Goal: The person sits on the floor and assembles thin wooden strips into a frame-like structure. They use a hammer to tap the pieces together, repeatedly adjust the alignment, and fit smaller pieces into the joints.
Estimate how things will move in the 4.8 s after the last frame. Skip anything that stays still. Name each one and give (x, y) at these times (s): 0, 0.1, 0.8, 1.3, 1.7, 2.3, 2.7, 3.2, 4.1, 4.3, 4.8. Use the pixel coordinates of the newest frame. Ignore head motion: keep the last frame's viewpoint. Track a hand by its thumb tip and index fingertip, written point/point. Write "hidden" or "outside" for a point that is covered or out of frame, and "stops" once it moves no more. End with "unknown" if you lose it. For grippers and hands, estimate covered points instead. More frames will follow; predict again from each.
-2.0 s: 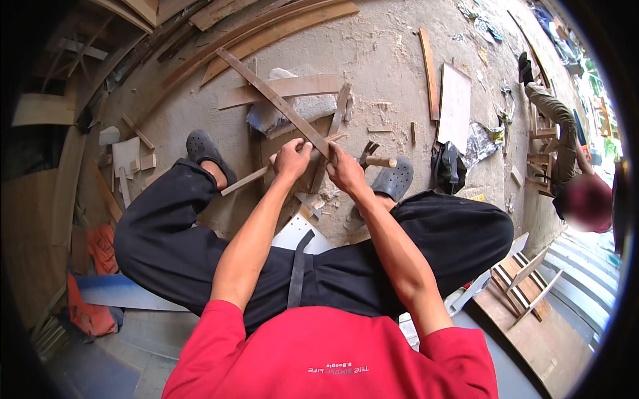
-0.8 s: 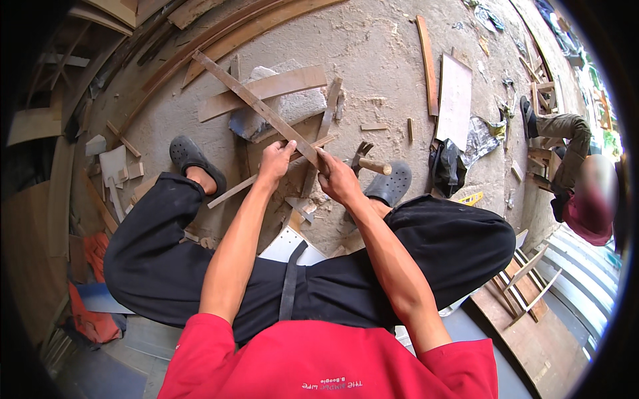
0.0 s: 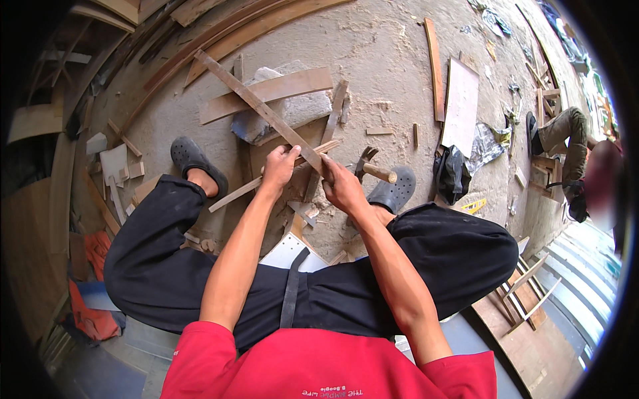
long dark wooden strip: (263, 109) (262, 109) (263, 109) (264, 108) (262, 106) (266, 111) (262, 106) (267, 111) (268, 105) (265, 106) (275, 116)
left hand: (299, 147)/(301, 149) (298, 146)/(299, 148) (298, 147)/(295, 150) (300, 147)/(298, 148) (302, 148)/(299, 149) (235, 91)/(221, 92) (258, 98)/(230, 93) unknown
right hand: (329, 182)/(325, 156) (327, 182)/(326, 156) (322, 181)/(327, 158) (325, 180)/(327, 157) (326, 180)/(327, 157) (329, 185)/(330, 161) (335, 187)/(336, 165) (333, 189)/(335, 166) (328, 176)/(332, 156) (326, 175)/(330, 154) (344, 154)/(345, 148)

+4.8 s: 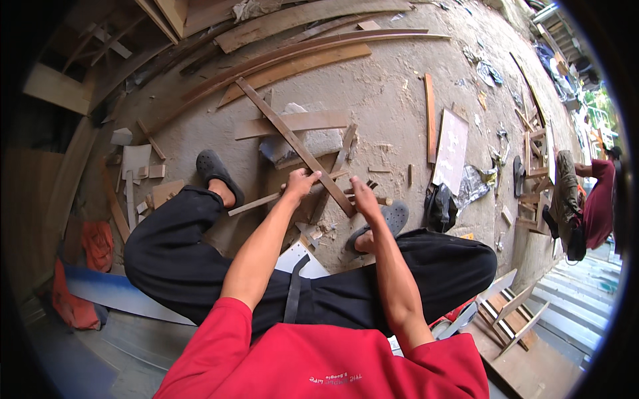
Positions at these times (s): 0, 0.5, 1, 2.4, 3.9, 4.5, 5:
thin pale wooden slat: (286, 193) (288, 193) (288, 193) (289, 192) (290, 192) (291, 192) (309, 182)
left hand: (320, 173)/(318, 174) (320, 172)/(317, 174) (320, 173)/(317, 175) (320, 172)/(317, 176) (316, 175)/(313, 177) (309, 177)/(283, 154) (307, 173)/(297, 142)
right hand: (350, 182)/(351, 179) (348, 202)/(346, 209) (343, 203)/(343, 201) (338, 199)/(337, 188) (344, 182)/(349, 170) (419, 191)/(425, 191) (433, 214)/(433, 213)

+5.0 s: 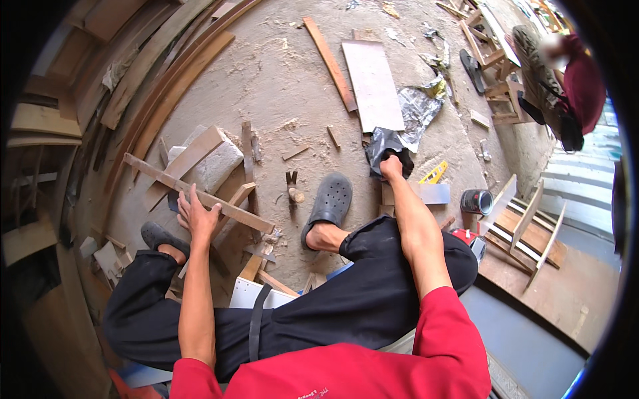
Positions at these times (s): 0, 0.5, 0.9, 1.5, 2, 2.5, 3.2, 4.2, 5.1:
long dark wooden strip: (197, 194) (197, 197) (197, 195) (196, 189) (189, 184) (188, 182) stops
thin pale wooden slat: (220, 218) (220, 220) (216, 230) stops
left hand: (218, 207)/(192, 184) (216, 210)/(189, 194) (220, 206)/(189, 198) (228, 200)/(215, 205) (233, 197)/(231, 201) (234, 199)/(230, 203) (232, 199)/(232, 199) stops
right hand: (387, 162)/(388, 159) (384, 154)/(381, 158) (395, 152)/(393, 157) (370, 116)/(372, 114) (257, 201)/(261, 196) (259, 198)/(258, 194) (253, 220)/(252, 201) stops

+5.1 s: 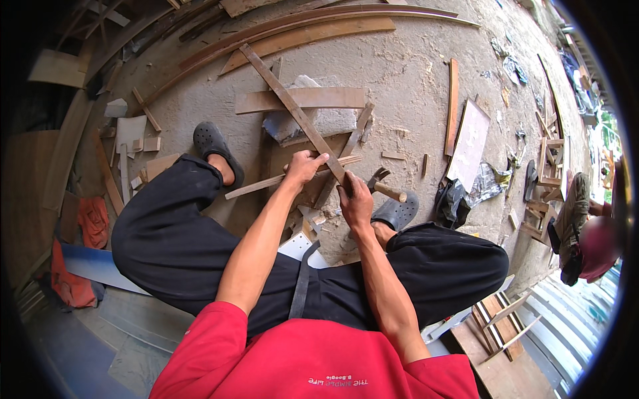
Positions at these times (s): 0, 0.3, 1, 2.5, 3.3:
left hand: (328, 155)/(322, 160) (328, 156)/(322, 160) (328, 156)/(324, 160) (329, 156)/(322, 158) (224, 133)/(232, 132)
right hand: (340, 187)/(348, 172) (340, 187)/(348, 172) (342, 187)/(349, 171) (342, 186)/(350, 170) (358, 166)/(363, 161)

